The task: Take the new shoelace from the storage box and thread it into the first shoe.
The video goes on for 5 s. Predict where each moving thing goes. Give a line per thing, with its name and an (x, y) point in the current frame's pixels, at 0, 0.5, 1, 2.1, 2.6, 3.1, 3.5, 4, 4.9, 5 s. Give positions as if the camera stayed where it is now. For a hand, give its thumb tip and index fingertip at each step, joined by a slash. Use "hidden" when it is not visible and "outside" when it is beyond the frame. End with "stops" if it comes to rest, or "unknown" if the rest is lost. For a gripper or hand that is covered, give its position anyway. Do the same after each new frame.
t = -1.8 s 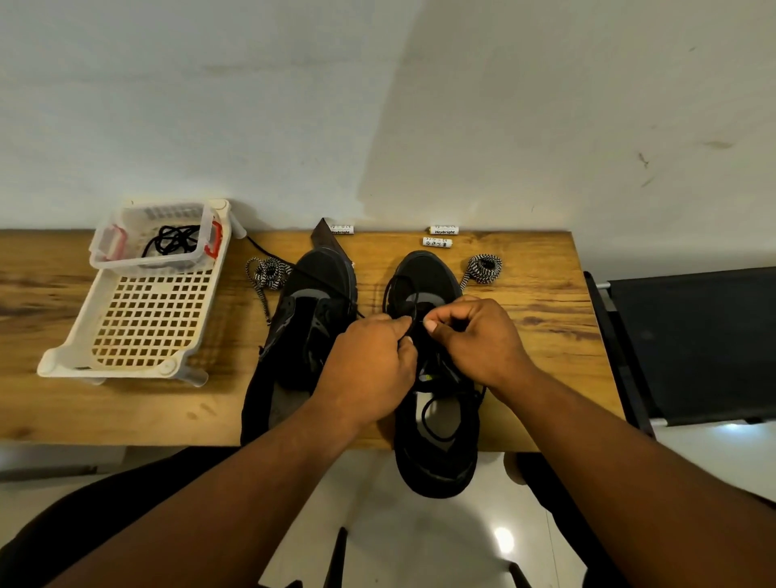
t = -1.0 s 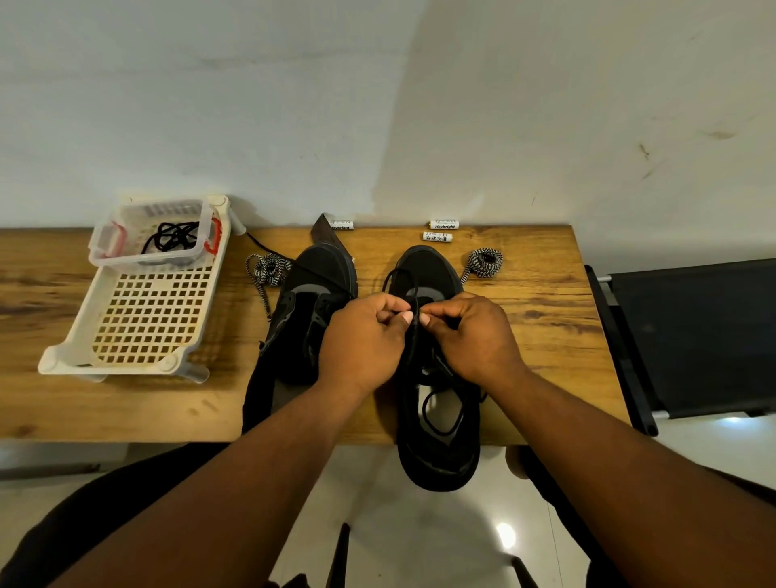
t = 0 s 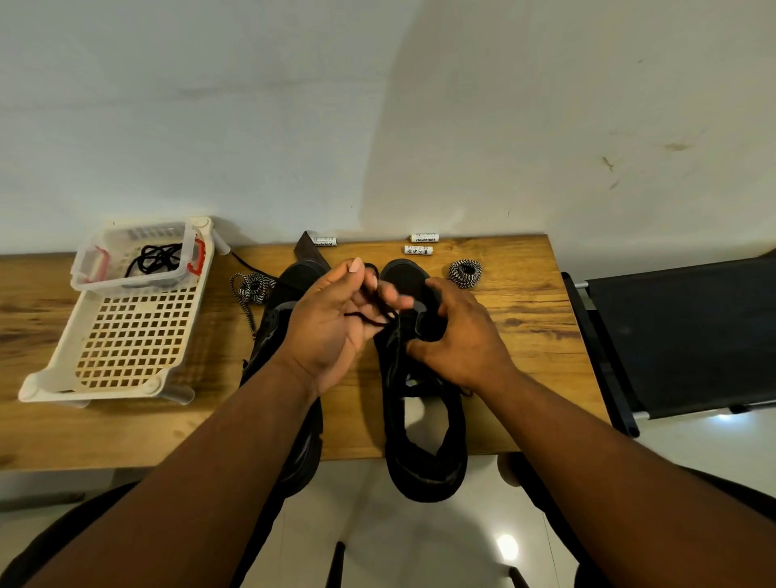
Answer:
black shoelace: (375, 309) (366, 313) (344, 263) (368, 275) (413, 310) (395, 326) (403, 327) (413, 327) (457, 300) (462, 333)
left hand: (362, 262)/(379, 283) (363, 258)/(377, 292) (277, 196)/(313, 228) (343, 261)/(324, 275) (418, 308)/(415, 318) (412, 332)/(416, 331) (417, 337)/(419, 340) (421, 333)/(425, 341) (423, 356)/(394, 256) (424, 355)/(389, 252)
right hand: (404, 346)/(430, 278) (407, 340)/(431, 281) (406, 342)/(428, 284) (440, 274)/(442, 293) (408, 311)/(413, 315) (418, 346)/(427, 333) (444, 337)/(432, 332) (445, 342)/(431, 335) (482, 263)/(478, 268) (456, 269)/(455, 288)

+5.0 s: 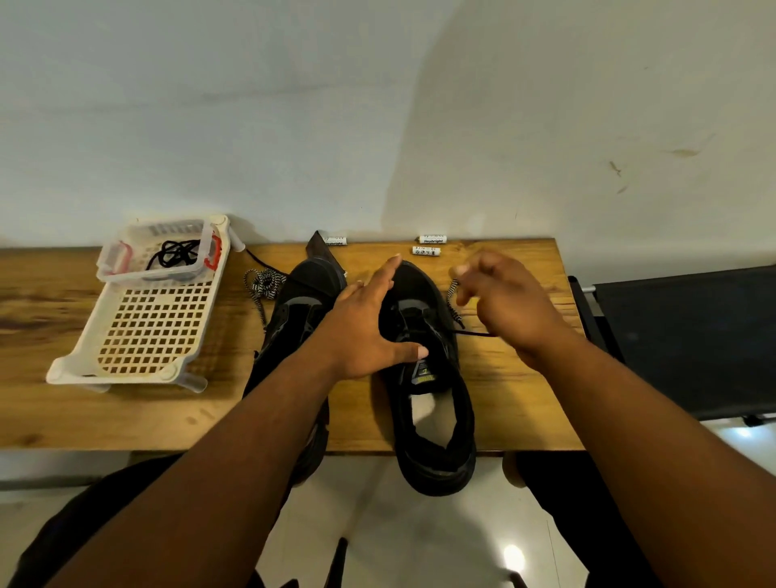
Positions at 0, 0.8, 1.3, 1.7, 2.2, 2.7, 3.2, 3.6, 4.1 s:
black shoelace: (464, 330) (457, 293) (450, 298) (454, 312) (448, 303) (427, 305) (419, 340) (410, 338) (405, 344)
left hand: (427, 351)/(395, 250) (422, 352)/(386, 257) (421, 352)/(387, 258) (422, 349)/(393, 263) (447, 314)/(441, 311) (416, 295)/(418, 309) (411, 354)/(406, 359) (400, 348)/(408, 340) (407, 348)/(410, 347)
right hand: (459, 268)/(458, 286) (476, 259)/(470, 273) (454, 271)/(455, 292) (445, 293)/(451, 300) (445, 279)/(431, 263) (426, 308)/(422, 306) (423, 340)/(418, 345) (415, 341)/(412, 344) (409, 350)/(408, 357)

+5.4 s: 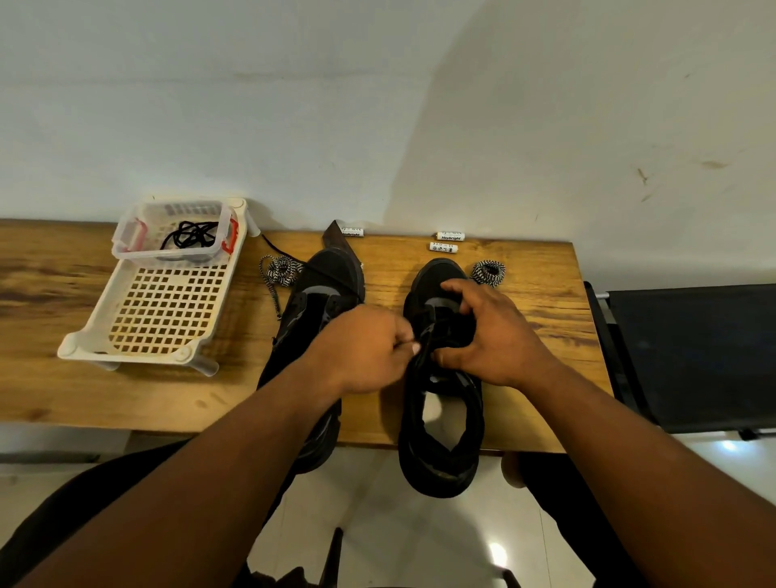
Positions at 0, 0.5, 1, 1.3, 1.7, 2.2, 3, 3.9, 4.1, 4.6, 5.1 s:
black shoelace: (420, 344) (422, 326) (399, 309) (405, 292) (407, 276) (466, 311) (440, 340) (452, 349) (463, 354) (482, 328) (497, 318)
left hand: (417, 341)/(409, 355) (421, 319)/(405, 337) (408, 272)/(410, 296) (425, 264)/(420, 275) (399, 249)/(387, 262) (477, 293)/(479, 289) (443, 347)/(448, 348) (459, 356)/(457, 361) (458, 357)/(455, 354) (442, 378)/(442, 278) (443, 379)/(439, 280)
right hand: (433, 357)/(444, 283) (435, 355)/(448, 278) (436, 353)/(447, 283) (447, 303)/(445, 285) (475, 270)/(471, 300) (442, 320)/(443, 322) (456, 360)/(465, 356) (480, 354)/(472, 357) (475, 355)/(471, 358) (492, 279)/(486, 284) (490, 278)/(495, 300)

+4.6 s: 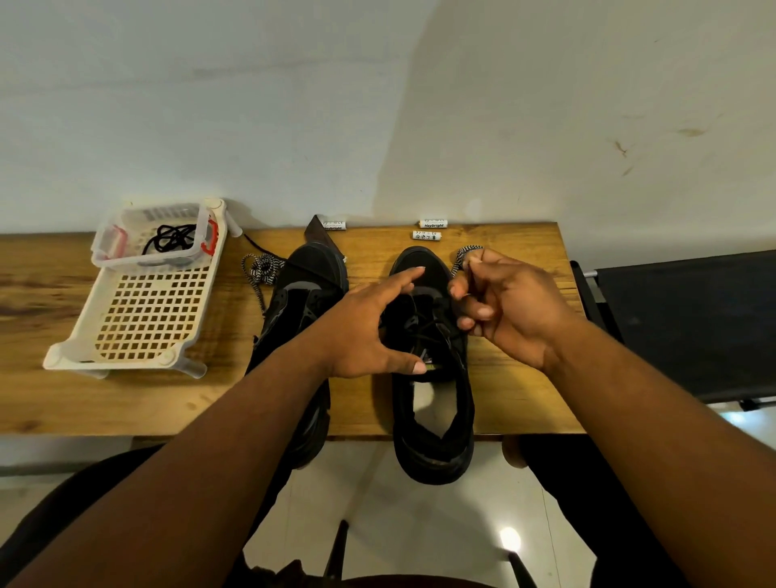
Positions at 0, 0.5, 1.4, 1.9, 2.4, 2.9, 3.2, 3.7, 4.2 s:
black shoelace: (461, 313) (474, 302) (476, 323) (461, 304) (449, 292) (460, 301) (473, 303) (439, 302) (425, 287)
left hand: (424, 366)/(420, 266) (425, 367)/(417, 267) (425, 367)/(421, 270) (450, 290)/(443, 279) (433, 265)/(429, 273) (457, 304)/(457, 312) (430, 279)/(424, 246) (446, 297)/(458, 297) (416, 276)/(419, 278)
right hand: (469, 263)/(462, 269) (464, 262)/(470, 284) (459, 302)/(466, 297) (454, 271)/(448, 205) (465, 254)/(468, 205) (454, 259)/(448, 210) (465, 248)/(464, 192) (438, 259)/(451, 214) (428, 293)/(421, 285)

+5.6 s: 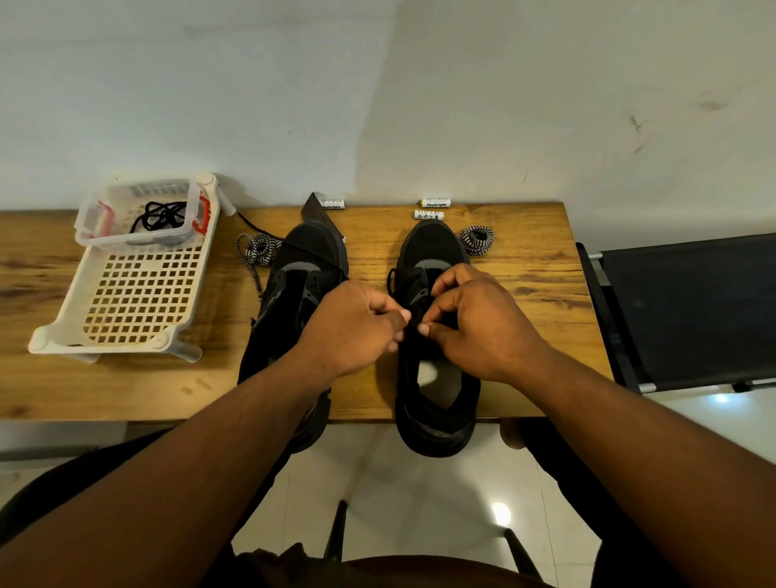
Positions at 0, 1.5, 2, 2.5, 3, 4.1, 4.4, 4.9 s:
black shoelace: (410, 315) (386, 306) (419, 301) (441, 252) (449, 222) (444, 265) (430, 268) (430, 292)
left hand: (406, 312)/(410, 322) (377, 312)/(362, 317) (413, 295)/(405, 242) (431, 243)/(463, 210) (368, 225)/(371, 177) (452, 253)/(448, 261) (418, 261)/(420, 268) (425, 288)/(430, 285)
right hand: (418, 327)/(420, 327) (423, 345)/(450, 247) (426, 344)/(446, 246) (438, 279)/(431, 268) (488, 217)/(480, 245) (435, 255)/(435, 254) (443, 266)/(447, 265) (436, 286)/(450, 304)

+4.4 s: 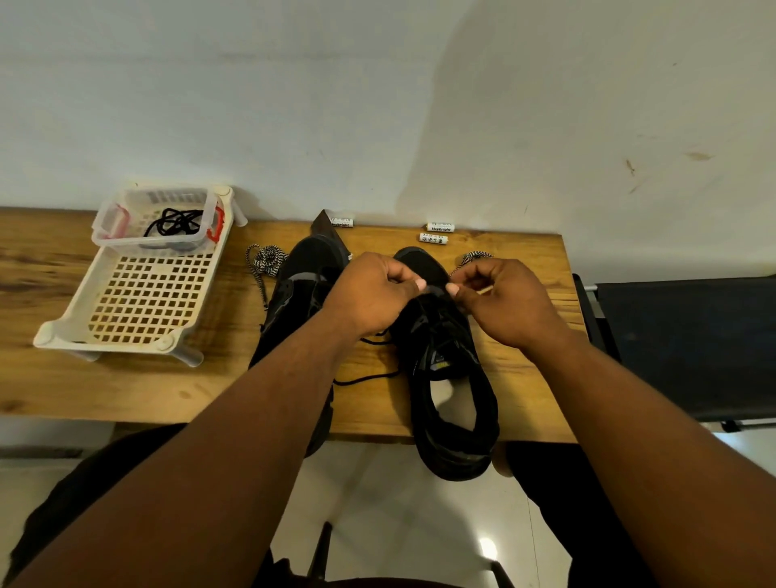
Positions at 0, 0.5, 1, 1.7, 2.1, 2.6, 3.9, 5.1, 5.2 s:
black shoelace: (434, 289) (432, 311) (434, 311) (467, 294) (454, 319) (454, 323) (477, 304) (452, 300) (446, 317)
left hand: (423, 281)/(425, 288) (428, 307)/(432, 305) (432, 309)/(439, 305) (450, 325)/(441, 266) (439, 343)/(427, 253) (439, 344)/(423, 255) (467, 287)/(469, 272) (442, 315)/(414, 328) (441, 317)/(410, 326)
right hand: (447, 287)/(450, 287) (438, 306)/(451, 324) (439, 305)/(450, 323) (481, 280)/(474, 281) (455, 306)/(463, 320) (459, 329)/(469, 334) (507, 236)/(477, 192) (451, 300)/(449, 303) (448, 312)/(445, 318)

